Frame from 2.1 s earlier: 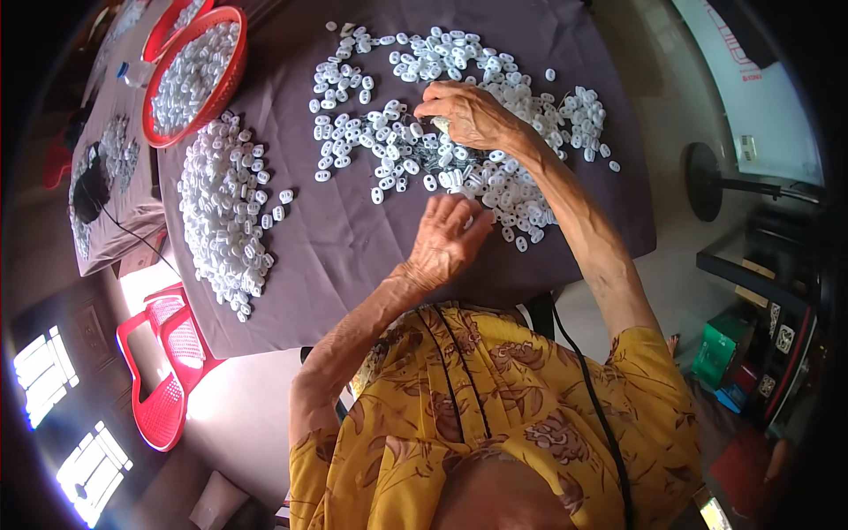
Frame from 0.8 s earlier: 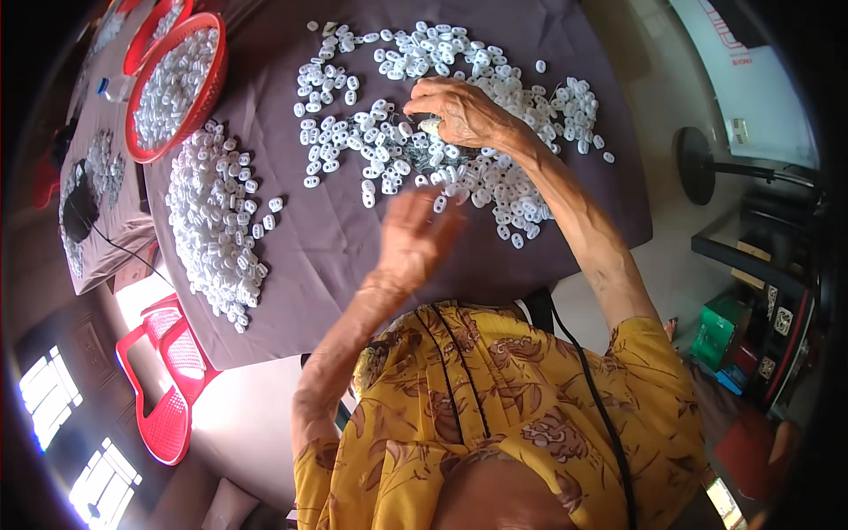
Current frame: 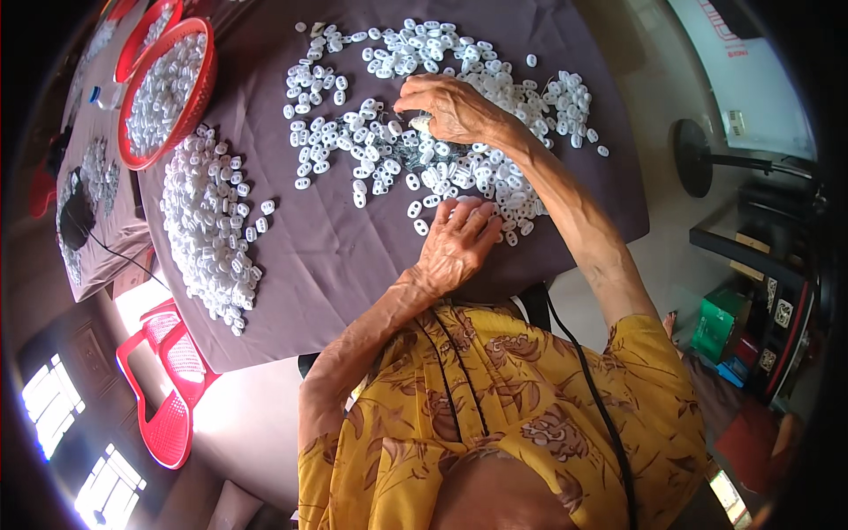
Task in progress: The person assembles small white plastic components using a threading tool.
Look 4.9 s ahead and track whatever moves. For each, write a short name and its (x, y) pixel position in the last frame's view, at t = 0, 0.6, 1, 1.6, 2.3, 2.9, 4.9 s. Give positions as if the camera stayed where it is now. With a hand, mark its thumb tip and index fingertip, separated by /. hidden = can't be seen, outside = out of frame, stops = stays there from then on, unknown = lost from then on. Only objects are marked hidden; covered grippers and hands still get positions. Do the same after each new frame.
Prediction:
cream wrapped threading tool: (420, 125) (422, 124) (422, 125) (429, 118) (406, 99) (429, 91) (427, 113)
left hand: (483, 241)/(493, 221) (496, 227)/(502, 203) (457, 222)/(461, 204) (394, 182)/(401, 162) (401, 169)/(387, 140) (410, 191)/(392, 163) (384, 153)/(364, 138)
right hand: (434, 113)/(403, 107) (435, 113)/(404, 106) (434, 114)/(404, 106) (442, 112)/(408, 107) (412, 89)/(384, 90) (438, 83)/(412, 79) (413, 114)/(411, 112)

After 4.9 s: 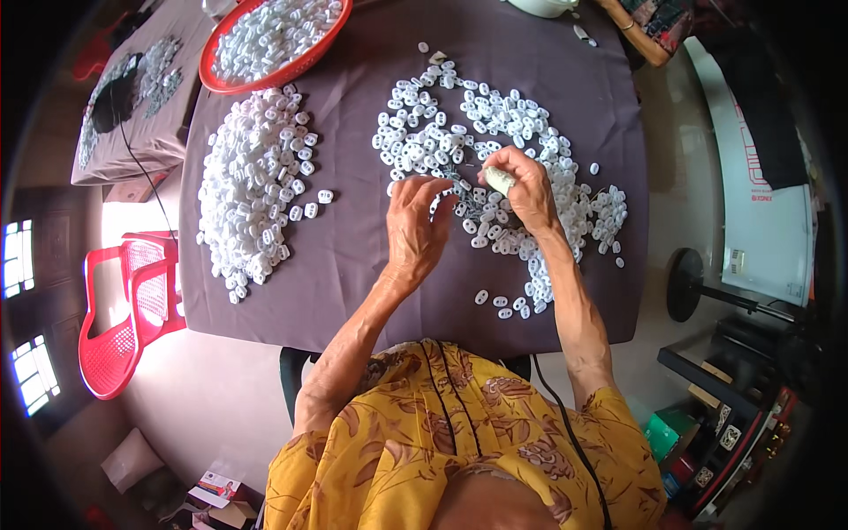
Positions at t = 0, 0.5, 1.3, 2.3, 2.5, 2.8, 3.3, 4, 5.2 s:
cream wrapped threading tool: (500, 180) (504, 188) (494, 205) (497, 210) (510, 197) (503, 158) (473, 178) (454, 209) (490, 202)
left hand: (452, 198)/(443, 178) (475, 187)/(475, 185) (454, 183)/(456, 186) (473, 190)/(478, 201) (481, 192)/(478, 187) (467, 177)/(460, 152) (427, 196)/(419, 172) (433, 218)/(424, 190) (427, 218)/(425, 203)
right hand: (488, 176)/(487, 173) (491, 181)/(487, 177) (488, 195)/(486, 183) (495, 203)/(491, 191) (505, 188)/(502, 179) (510, 156)/(502, 146) (476, 168)/(472, 162) (451, 198)/(448, 192) (486, 197)/(483, 190)

